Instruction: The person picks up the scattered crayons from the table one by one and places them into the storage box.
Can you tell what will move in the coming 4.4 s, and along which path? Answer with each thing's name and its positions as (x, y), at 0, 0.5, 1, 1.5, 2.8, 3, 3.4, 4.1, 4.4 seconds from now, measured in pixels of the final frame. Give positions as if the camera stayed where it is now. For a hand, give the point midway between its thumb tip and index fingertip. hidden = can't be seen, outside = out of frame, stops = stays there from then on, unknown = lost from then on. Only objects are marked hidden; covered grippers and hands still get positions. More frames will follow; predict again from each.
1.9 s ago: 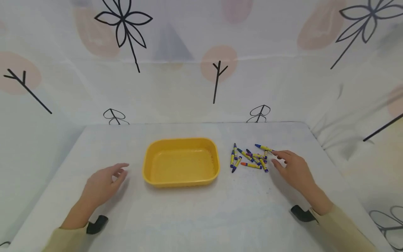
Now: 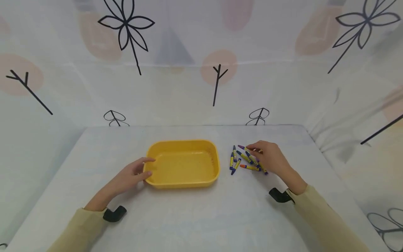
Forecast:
purple crayon: (247, 150) (221, 144) (192, 139) (177, 149) (178, 162) stops
blue crayon: (265, 151) (265, 151) (265, 151) (265, 151) (265, 151) (265, 151) (265, 151) (265, 150) (258, 145)
right hand: (255, 152) (228, 145) (198, 139) (182, 150) (193, 145) (212, 138) (260, 142) (270, 150) (262, 145)

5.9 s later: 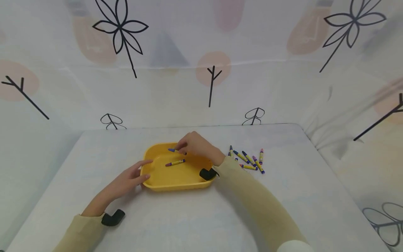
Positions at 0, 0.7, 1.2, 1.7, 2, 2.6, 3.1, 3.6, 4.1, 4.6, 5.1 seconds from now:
blue crayon: (178, 151) (176, 160) stops
pink crayon: (261, 157) (261, 157) (261, 157) (261, 157) (261, 157) (264, 152) (250, 144) (217, 138) (184, 136) (177, 145) (179, 154)
right hand: (182, 152) (181, 156) (212, 135) (262, 146) (268, 154) (270, 155) (255, 145) (221, 138) (189, 136) (181, 145) (183, 156)

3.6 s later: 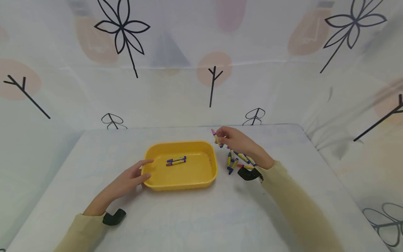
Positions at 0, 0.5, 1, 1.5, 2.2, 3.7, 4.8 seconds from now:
pink crayon: (217, 138) (185, 136) (178, 145) (180, 154) (178, 159) stops
light purple crayon: (259, 165) (259, 165) (259, 165) (259, 165) (259, 165) (258, 164) (208, 139)
right hand: (222, 139) (190, 136) (182, 145) (183, 156) (183, 154) (267, 167) (216, 141)

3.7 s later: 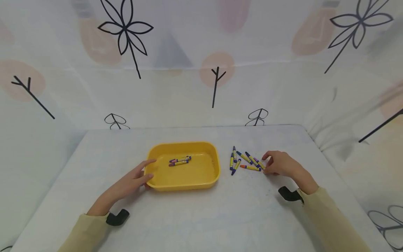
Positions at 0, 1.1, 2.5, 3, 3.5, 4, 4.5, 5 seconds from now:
light purple crayon: (261, 165) (211, 140) (180, 156) stops
dark blue crayon: (253, 160) (253, 160) (253, 160) (253, 160) (253, 160) (252, 159) (255, 157) (245, 147)
right hand: (270, 168) (219, 142) (188, 156) (198, 146) (250, 148) (259, 161) (263, 159) (253, 149)

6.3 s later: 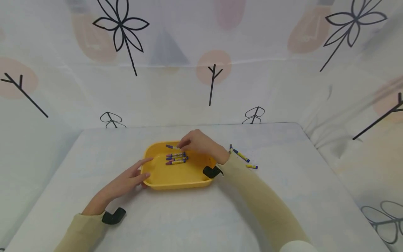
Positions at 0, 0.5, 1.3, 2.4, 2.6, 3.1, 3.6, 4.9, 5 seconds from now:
orange-red crayon: (250, 166) (250, 166) hidden (247, 165) (248, 165) (242, 157) (211, 146) (176, 155) (176, 155)
right hand: (184, 149) (184, 155) (193, 148) (255, 168) (256, 168) (250, 159) (216, 148) (183, 153) (183, 154)

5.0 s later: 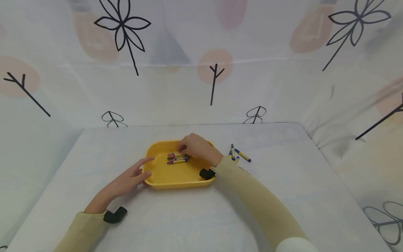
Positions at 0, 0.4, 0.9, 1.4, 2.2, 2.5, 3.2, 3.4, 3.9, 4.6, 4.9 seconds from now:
teal blue crayon: (243, 155) (243, 155) (243, 155) (243, 155) (243, 155) (245, 154) (238, 143) (226, 142) (195, 136) (177, 141) (176, 147)
right hand: (184, 153) (184, 152) (189, 146) (234, 140) (249, 155) (252, 155) (244, 145) (233, 144) (202, 138) (183, 142) (183, 148)

